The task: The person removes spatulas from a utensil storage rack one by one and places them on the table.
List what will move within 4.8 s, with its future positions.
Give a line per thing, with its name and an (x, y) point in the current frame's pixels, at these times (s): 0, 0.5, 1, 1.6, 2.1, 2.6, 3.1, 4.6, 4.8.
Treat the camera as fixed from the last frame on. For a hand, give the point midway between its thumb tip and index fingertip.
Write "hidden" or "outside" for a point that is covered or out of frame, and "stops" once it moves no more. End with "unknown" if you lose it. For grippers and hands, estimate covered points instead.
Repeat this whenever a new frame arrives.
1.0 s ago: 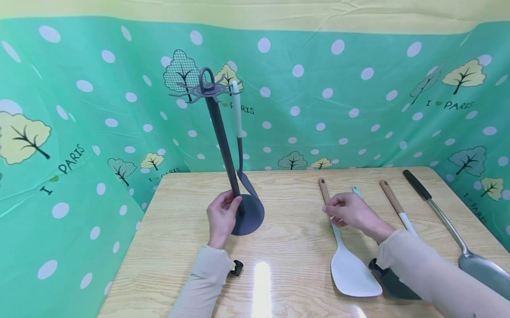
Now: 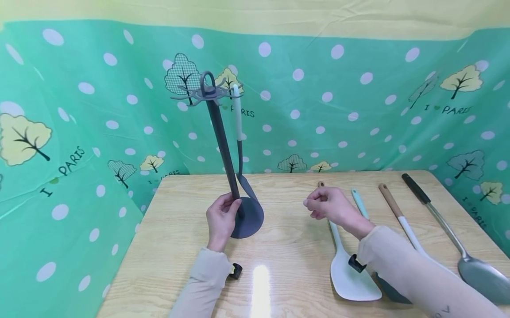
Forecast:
dark gray spatula with mint handle: (240, 154) (240, 154) (240, 154) (240, 154) (240, 154) (240, 154) (241, 154) (249, 159) (252, 159)
right hand: (304, 205) (292, 201) (280, 194) (267, 188) (253, 174) (242, 160) (235, 160) (242, 165) (245, 166)

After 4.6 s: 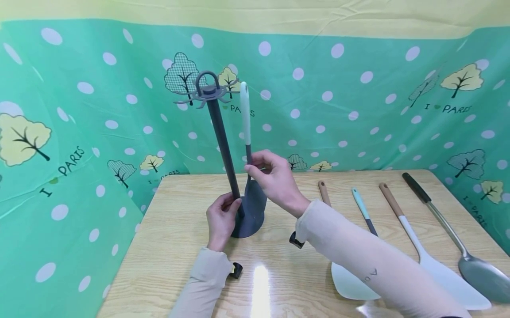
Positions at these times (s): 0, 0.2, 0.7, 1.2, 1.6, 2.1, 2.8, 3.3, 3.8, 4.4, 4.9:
dark gray spatula with mint handle: (249, 158) (252, 158) (261, 160) (270, 163) (277, 166) (285, 172) (295, 184) (300, 194) (302, 208) (302, 217) (303, 222)
right hand: (242, 164) (245, 165) (254, 166) (262, 169) (270, 172) (279, 177) (289, 187) (294, 196) (296, 208) (297, 216) (299, 220)

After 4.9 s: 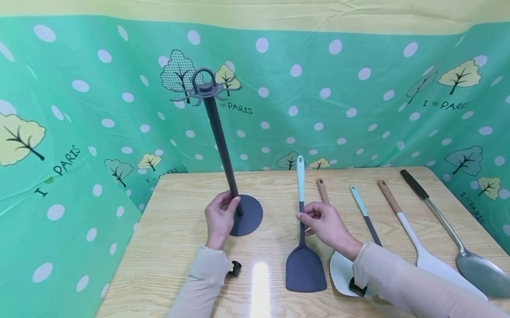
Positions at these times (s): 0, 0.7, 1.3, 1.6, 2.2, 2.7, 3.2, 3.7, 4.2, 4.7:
dark gray spatula with mint handle: (302, 220) (302, 223) (300, 225) (300, 226) (300, 228) stops

